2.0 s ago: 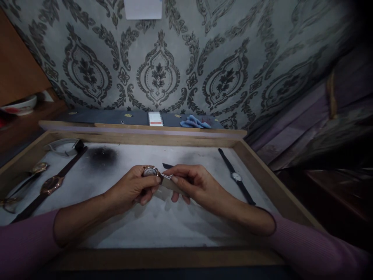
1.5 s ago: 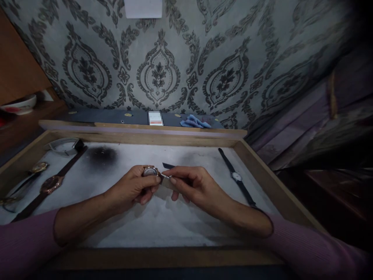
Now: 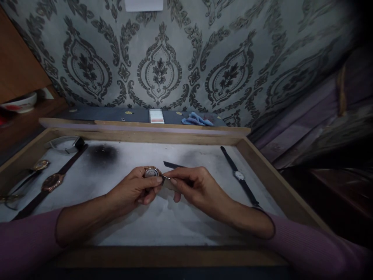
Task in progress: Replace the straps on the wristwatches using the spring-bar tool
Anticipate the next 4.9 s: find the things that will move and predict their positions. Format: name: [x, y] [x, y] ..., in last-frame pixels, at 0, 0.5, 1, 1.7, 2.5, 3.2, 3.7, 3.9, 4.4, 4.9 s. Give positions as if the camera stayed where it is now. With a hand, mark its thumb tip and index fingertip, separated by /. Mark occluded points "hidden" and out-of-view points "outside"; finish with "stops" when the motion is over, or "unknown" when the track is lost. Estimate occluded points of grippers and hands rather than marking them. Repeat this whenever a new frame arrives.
right hand: [170, 181]/[157, 181] [170, 179]/[158, 180] [168, 177]/[159, 174] [168, 179]/[158, 176] [168, 180]/[157, 179] [167, 178]/[158, 172] [167, 179]/[159, 178] [166, 179]/[159, 179] [168, 179]/[159, 177] [167, 182]/[157, 183]

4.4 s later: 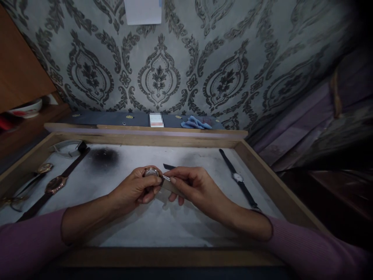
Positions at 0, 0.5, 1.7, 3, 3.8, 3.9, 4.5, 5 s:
right hand: [167, 180]/[158, 179] [166, 184]/[156, 184] [167, 179]/[160, 176] [165, 180]/[158, 180] [168, 182]/[156, 183] [169, 182]/[156, 182] [166, 179]/[158, 179] [168, 178]/[162, 169]

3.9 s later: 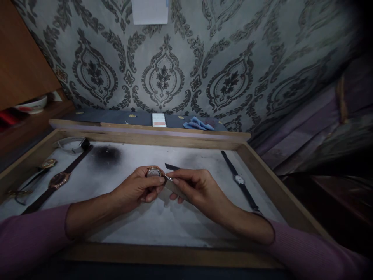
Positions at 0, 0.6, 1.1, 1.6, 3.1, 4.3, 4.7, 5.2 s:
left hand: [169, 178]/[164, 181] [167, 178]/[163, 179] [166, 176]/[163, 177] [167, 177]/[162, 179] [163, 168]/[162, 177] [162, 183]/[162, 173] [162, 184]/[162, 173] [166, 179]/[162, 172]
right hand: [171, 181]/[158, 181] [169, 179]/[160, 178] [171, 177]/[165, 169] [164, 182]/[168, 183] [170, 180]/[166, 180] stops

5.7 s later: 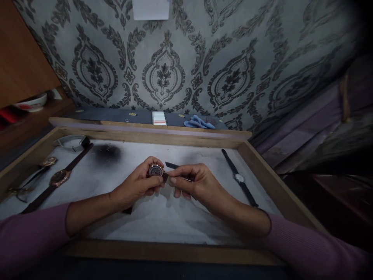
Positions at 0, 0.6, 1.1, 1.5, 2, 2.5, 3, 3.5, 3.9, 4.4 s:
thin metal spring-bar tool: [176, 176] [175, 176] [175, 176] [174, 174] [174, 167] [176, 169] [172, 174] stops
right hand: [167, 180]/[166, 179] [167, 181]/[164, 180] [166, 181]/[164, 179] [166, 174]/[164, 181] [176, 167]/[169, 157] [176, 167]/[178, 177] [171, 173]/[172, 185] [171, 175]/[171, 187] stops

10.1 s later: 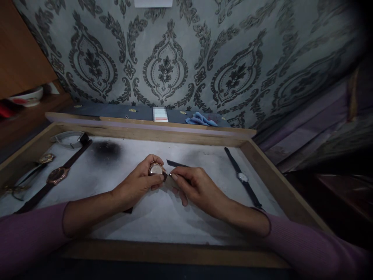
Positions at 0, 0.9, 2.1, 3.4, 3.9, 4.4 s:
left hand: [168, 176]/[162, 165] [168, 176]/[162, 165] [168, 177]/[162, 166] [166, 165]/[162, 165] stops
right hand: [171, 177]/[174, 190] [171, 175]/[174, 189] [172, 178]/[175, 192] [167, 177]/[171, 183] stops

